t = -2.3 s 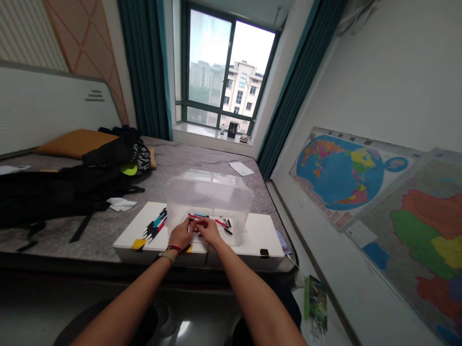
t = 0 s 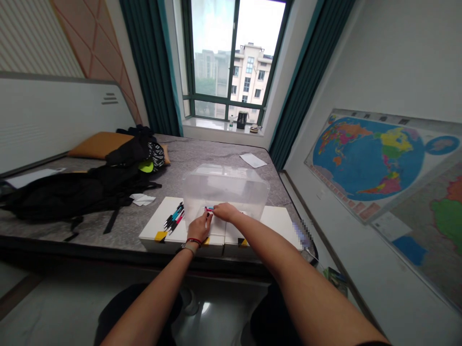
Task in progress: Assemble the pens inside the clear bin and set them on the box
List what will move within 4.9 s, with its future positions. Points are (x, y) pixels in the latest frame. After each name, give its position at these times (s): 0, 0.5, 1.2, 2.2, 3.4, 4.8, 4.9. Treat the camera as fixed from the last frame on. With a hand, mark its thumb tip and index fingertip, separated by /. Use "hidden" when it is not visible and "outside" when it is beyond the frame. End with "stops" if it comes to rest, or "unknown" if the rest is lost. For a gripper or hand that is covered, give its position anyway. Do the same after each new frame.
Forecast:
red pen with black grip: (208, 211) (207, 213) (209, 213) (211, 214) (216, 216) stops
left hand: (211, 216)/(209, 214) (211, 216)/(209, 214) (212, 217)/(210, 215) (212, 219)/(211, 215) (215, 218)/(215, 217) stops
right hand: (215, 214)/(216, 215) (217, 214)/(217, 215) (210, 211)/(210, 212) (213, 213)/(214, 212) (231, 211)/(229, 215) (220, 217)/(219, 218) (220, 217)/(220, 217)

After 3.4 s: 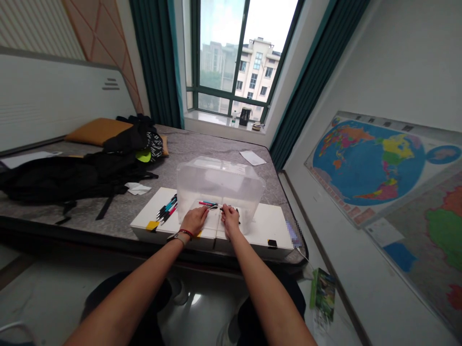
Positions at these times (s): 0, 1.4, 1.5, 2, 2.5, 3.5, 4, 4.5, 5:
right hand: (225, 205)/(223, 209) (213, 210)/(213, 212) (213, 210)/(214, 210) (212, 210)/(216, 212) (213, 206)/(215, 218) (215, 209)/(216, 210) (220, 207)/(220, 210) (219, 208)/(218, 210) (220, 207)/(222, 212)

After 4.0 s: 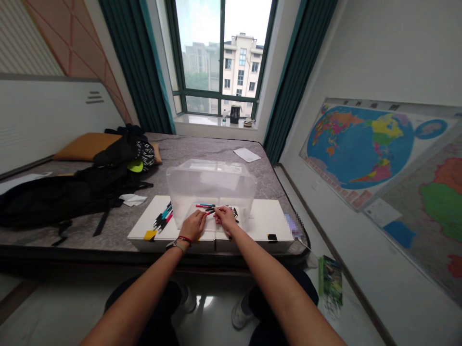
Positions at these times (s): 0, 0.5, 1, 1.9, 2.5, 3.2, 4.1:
red pen with black grip: (209, 212) (209, 212) (209, 212) (210, 213) (209, 210) (202, 205) (202, 204)
left hand: (206, 216)/(208, 215) (206, 217)/(207, 213) (205, 217)/(206, 216) (208, 216)/(207, 215) (207, 216)/(207, 216) (199, 213)/(201, 209) (198, 212)/(200, 208)
right hand: (215, 208)/(216, 211) (214, 209)/(214, 211) (215, 208)/(218, 212) (219, 205)/(219, 209) (215, 208)/(216, 212) (212, 211)/(214, 216) (224, 205)/(224, 207)

